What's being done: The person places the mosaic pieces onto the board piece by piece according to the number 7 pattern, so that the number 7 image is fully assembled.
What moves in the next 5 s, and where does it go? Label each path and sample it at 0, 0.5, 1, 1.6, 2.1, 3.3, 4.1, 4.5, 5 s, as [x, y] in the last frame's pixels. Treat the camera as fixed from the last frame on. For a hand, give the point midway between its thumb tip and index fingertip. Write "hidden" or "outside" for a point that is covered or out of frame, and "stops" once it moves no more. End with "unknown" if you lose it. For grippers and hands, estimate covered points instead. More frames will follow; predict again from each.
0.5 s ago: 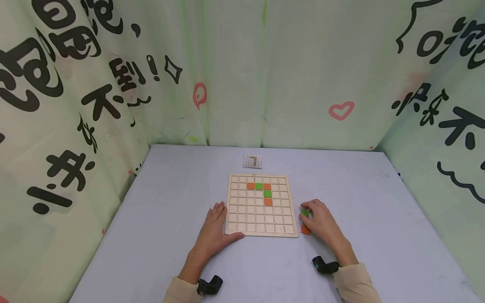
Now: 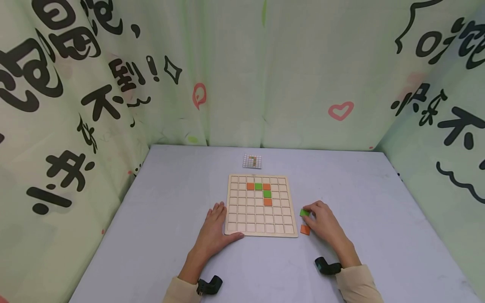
green square mosaic tile: [305, 213] [304, 213] [304, 213] [304, 210] [300, 207] [284, 205] [275, 207] [272, 209] [269, 210]
right hand: [308, 212] [308, 212] [308, 213] [309, 209] [307, 204] [290, 202] [282, 204] [278, 205] [276, 207]

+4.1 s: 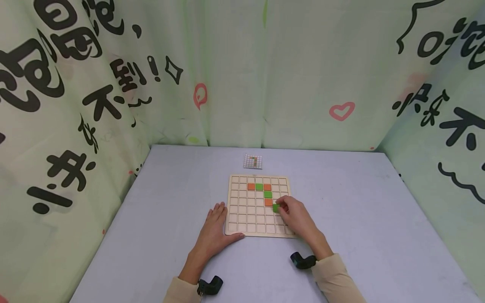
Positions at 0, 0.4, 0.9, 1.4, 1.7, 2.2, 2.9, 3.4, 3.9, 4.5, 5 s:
right hand: [282, 205] [279, 206] [277, 207] [275, 207] [275, 208] [275, 208] [280, 205] [285, 207] [292, 208] [297, 213] [302, 218]

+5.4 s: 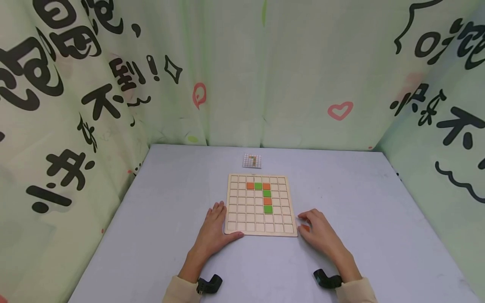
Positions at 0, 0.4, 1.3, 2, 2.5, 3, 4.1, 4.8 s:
orange square mosaic tile: hidden [305, 229] [307, 226] [307, 225] [306, 222] [297, 217] [277, 216] [270, 219]
right hand: [305, 220] [307, 223] [309, 225] [309, 223] [308, 220] [299, 215] [283, 214] [275, 216]

